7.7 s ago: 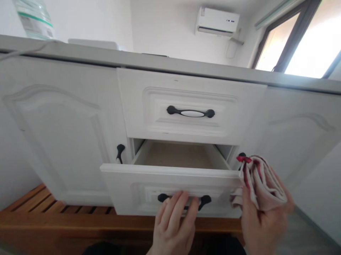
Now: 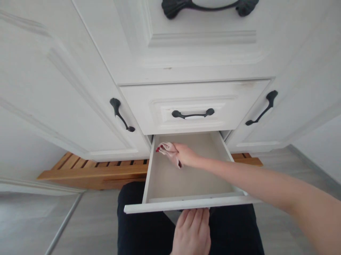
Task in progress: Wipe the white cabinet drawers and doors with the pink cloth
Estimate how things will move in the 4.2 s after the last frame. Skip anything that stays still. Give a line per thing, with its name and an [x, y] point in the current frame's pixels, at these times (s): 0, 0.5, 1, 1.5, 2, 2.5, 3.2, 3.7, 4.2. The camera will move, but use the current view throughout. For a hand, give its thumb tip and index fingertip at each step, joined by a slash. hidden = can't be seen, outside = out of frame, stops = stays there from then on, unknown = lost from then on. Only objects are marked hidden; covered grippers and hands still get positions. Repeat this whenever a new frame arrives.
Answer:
pink cloth with red pattern: [169, 152] [157, 140] [149, 195] [158, 144] [186, 139] [205, 153] [161, 141] [159, 192] hidden
left hand: [205, 223]/[209, 210] [202, 216]/[207, 211] [202, 220]/[209, 214] [203, 221]/[209, 214] [202, 220]/[208, 210] [202, 222]/[209, 212] [204, 219]/[208, 215] [204, 217]/[208, 218] [202, 216]/[206, 217]
right hand: [166, 148]/[165, 145] [159, 140]/[155, 137] [162, 195]/[148, 197] [158, 139]/[153, 140] [188, 136]/[183, 135] [207, 154]/[208, 156] [161, 136]/[161, 137] [165, 192]/[164, 191] unknown

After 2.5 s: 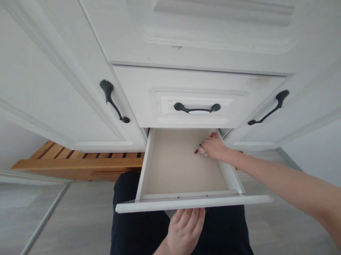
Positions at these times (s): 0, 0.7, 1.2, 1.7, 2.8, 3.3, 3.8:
pink cloth with red pattern: [203, 149] [158, 135] [154, 187] hidden [177, 140] [183, 158] [192, 151]
right hand: [205, 151]/[206, 153] [158, 129]/[157, 130] [160, 188]/[159, 187] unknown

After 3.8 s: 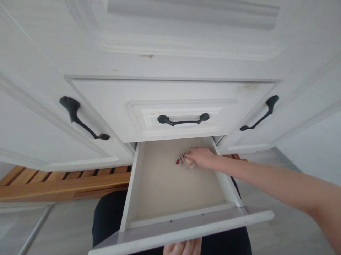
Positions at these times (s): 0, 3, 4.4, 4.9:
pink cloth with red pattern: [186, 161] [165, 216] hidden hidden
left hand: [197, 232]/[199, 233] [202, 230]/[198, 232] [197, 242]/[200, 236] [199, 235]/[201, 229]
right hand: [192, 160]/[189, 160] [164, 217]/[145, 216] unknown

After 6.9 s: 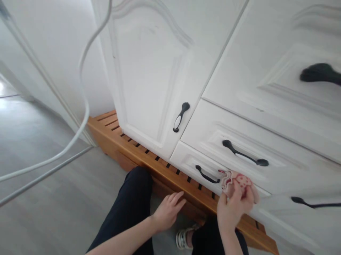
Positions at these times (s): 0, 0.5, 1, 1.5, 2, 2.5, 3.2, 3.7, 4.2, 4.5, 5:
pink cloth with red pattern: [237, 185] [180, 149] [205, 173] [227, 198] [184, 149] [178, 164] [194, 178] [239, 195] [224, 205] [210, 236] [201, 241]
right hand: [224, 187]/[231, 176] [176, 158]/[166, 147] [206, 182]/[198, 168] [239, 209]/[225, 194] [180, 153]/[172, 145] [175, 168]/[167, 159] [196, 181]/[186, 173] [240, 200]/[227, 193] [228, 213]/[223, 201] [215, 237]/[214, 224] [219, 254]/[202, 234]

